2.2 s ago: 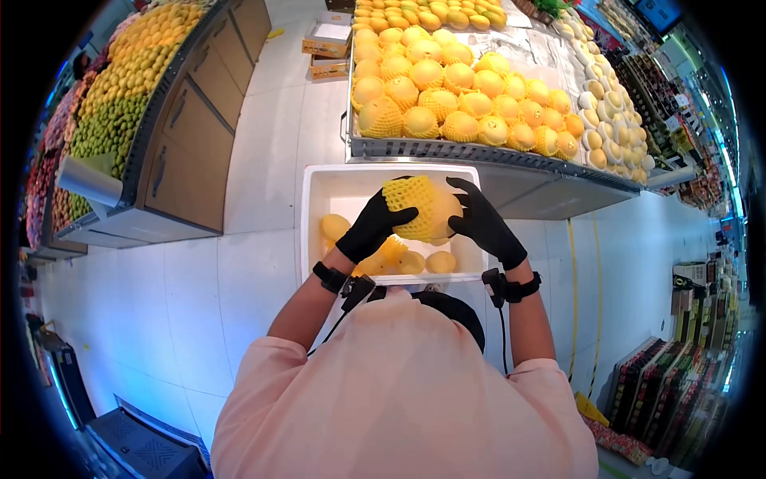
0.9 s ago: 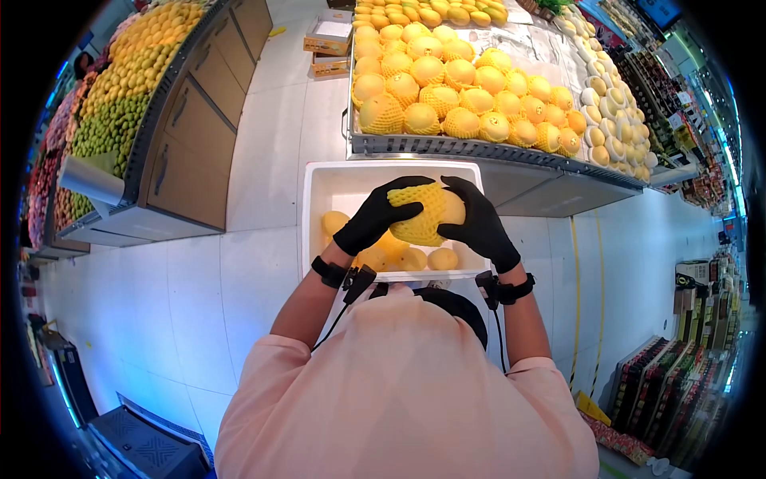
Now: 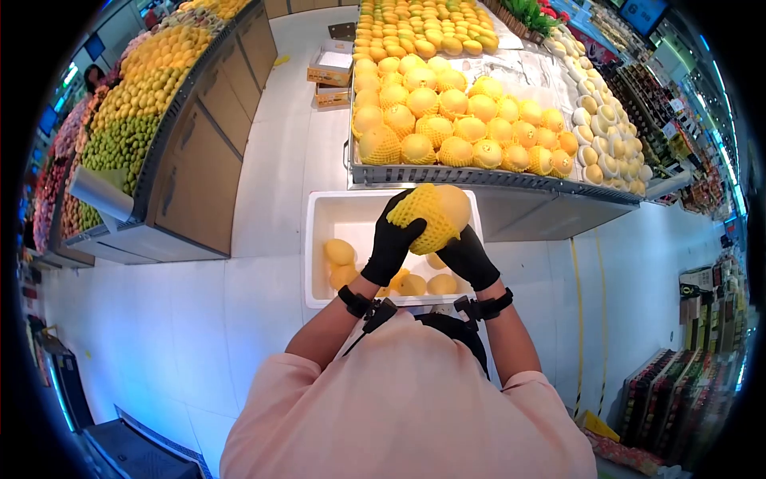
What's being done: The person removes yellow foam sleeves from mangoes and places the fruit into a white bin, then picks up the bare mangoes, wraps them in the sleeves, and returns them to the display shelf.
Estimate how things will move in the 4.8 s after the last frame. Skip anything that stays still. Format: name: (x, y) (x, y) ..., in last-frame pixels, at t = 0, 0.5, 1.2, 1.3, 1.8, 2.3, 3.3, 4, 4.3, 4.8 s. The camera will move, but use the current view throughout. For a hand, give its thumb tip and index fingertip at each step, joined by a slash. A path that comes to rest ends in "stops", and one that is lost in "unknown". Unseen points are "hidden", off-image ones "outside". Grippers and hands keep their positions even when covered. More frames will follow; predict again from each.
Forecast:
yellow melon-like fruit: (442, 213) (442, 210) (442, 230) (451, 232) (521, 239) (549, 246) (537, 248) (521, 216) (555, 143) (540, 78)
yellow foam net sleeve: (423, 220) (422, 217) (419, 232) (428, 234) (500, 241) (532, 249) (522, 252) (505, 222) (542, 146) (534, 79)
left hand: (424, 223)/(416, 193) (443, 249)/(419, 187) (455, 258)/(438, 206) (463, 259)/(446, 204) (518, 266)/(511, 218) (542, 265)/(536, 231) (536, 265)/(534, 237) (514, 237)/(499, 201) (508, 215)/(489, 186) (504, 214)/(483, 193)
right hand: (433, 237)/(431, 213) (430, 234)/(446, 201) (442, 264)/(455, 207) (452, 266)/(463, 208) (518, 266)/(525, 218) (550, 271)/(553, 222) (532, 266)/(534, 223) (527, 230)/(519, 198) (555, 157)/(550, 130) (542, 90)/(532, 69)

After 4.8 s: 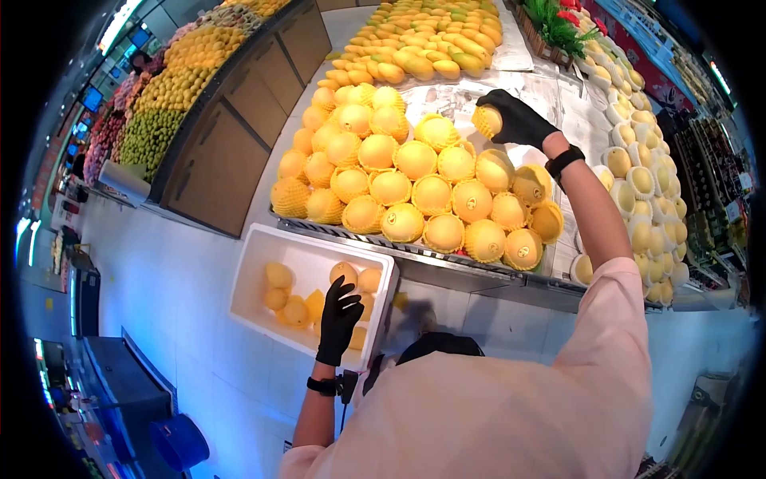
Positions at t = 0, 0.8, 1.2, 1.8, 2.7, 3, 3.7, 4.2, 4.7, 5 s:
yellow melon-like fruit: (490, 120) (475, 134) stops
yellow foam net sleeve: (483, 121) (467, 137) (464, 134) (464, 140) (464, 140) hidden hidden hidden hidden hidden
left hand: (360, 309)/(344, 279) (356, 317)/(341, 294) (353, 313)/(341, 293) (335, 311)/(343, 316) (266, 333)/(272, 347) (259, 349)/(264, 359) (261, 369)/(267, 383) (289, 370)/(284, 356) (260, 328)/(264, 326) (260, 299)/(260, 293)
right hand: (496, 138)/(481, 105) (471, 140)/(460, 103) (469, 147)/(467, 120) (485, 109)/(488, 112) (442, 288)/(445, 294) (404, 352)/(404, 358) (410, 367)/(408, 365) (434, 378)/(430, 376) (419, 375)/(416, 372) (387, 366)/(385, 363)

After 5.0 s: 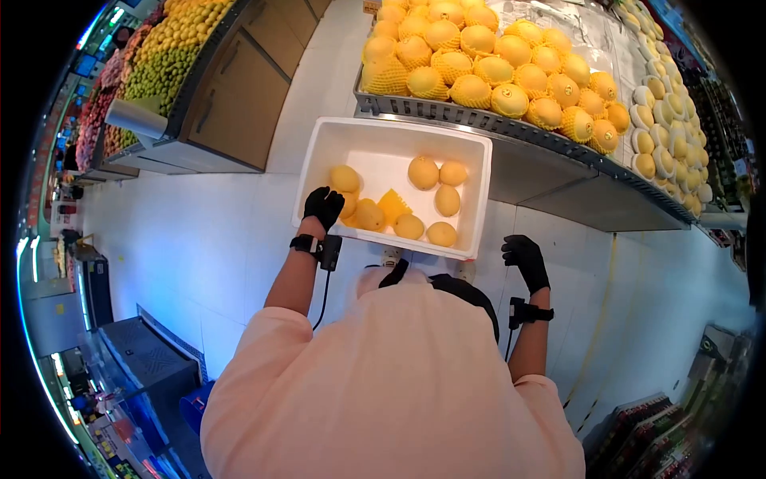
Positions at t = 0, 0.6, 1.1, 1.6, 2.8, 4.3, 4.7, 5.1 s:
yellow melon-like fruit: (345, 178) (345, 178) (344, 178) (345, 173) (368, 160) (364, 142) (329, 148) (345, 167)
left hand: (339, 196)/(336, 191) (348, 199)/(348, 182) (357, 172)/(341, 185) (359, 171)/(339, 180) (367, 144)/(389, 148) (380, 168)/(377, 131) (369, 182)/(370, 150) (367, 203)/(375, 165)
right hand: (512, 241)/(506, 240) (466, 233)/(462, 232) (470, 237)/(467, 235) (478, 234)/(474, 233) (377, 176)/(404, 141) (389, 148)/(413, 135) (397, 157)/(396, 143) (369, 187)/(388, 147)

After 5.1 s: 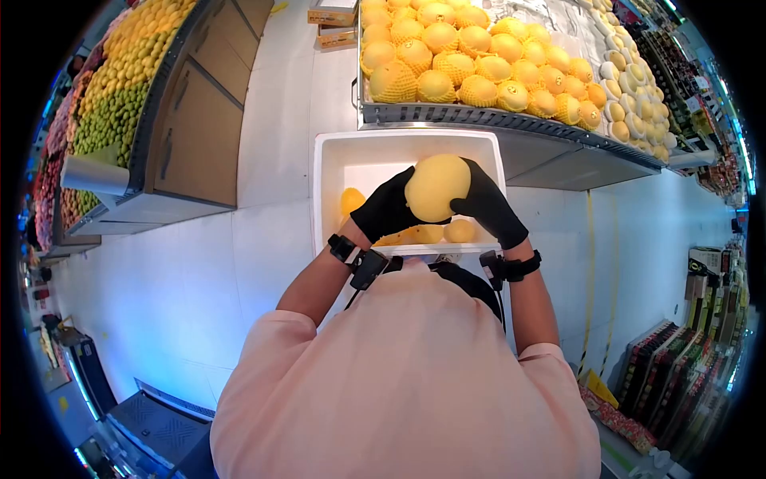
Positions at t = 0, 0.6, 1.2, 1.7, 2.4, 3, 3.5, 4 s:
yellow melon-like fruit: (438, 187) (482, 186) (517, 189) (525, 195) (490, 184) (477, 173) (475, 179) (483, 174)
yellow foam net sleeve: (352, 201) (352, 201) (352, 201) (358, 198) (415, 153) (443, 166) (435, 169) (435, 171)
left hand: (445, 219)/(443, 180) (363, 178)/(373, 183) (348, 204)/(345, 206) (352, 205)/(351, 209) (392, 162)/(399, 156) (431, 178)/(429, 164) (427, 181)/(414, 162) (404, 181)/(411, 170)
right hand: (447, 203)/(451, 159) (499, 186)/(481, 173) (493, 203)/(507, 185) (525, 198)/(525, 190) (509, 182)/(483, 174) (494, 176)/(472, 165) (478, 185)/(467, 171) (488, 180)/(476, 172)

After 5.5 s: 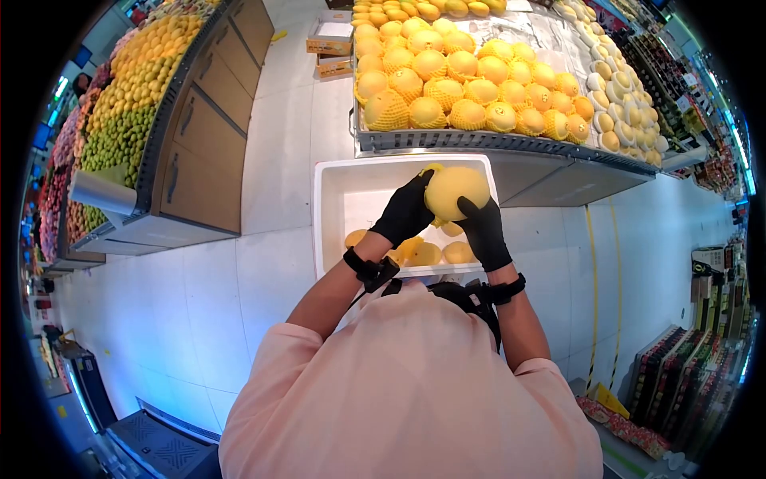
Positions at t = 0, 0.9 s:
yellow foam net sleeve: (430, 175) (430, 192)
left hand: (436, 206)/(437, 174) (455, 223)/(435, 168)
right hand: (463, 199)/(460, 186) (446, 204)/(464, 180)

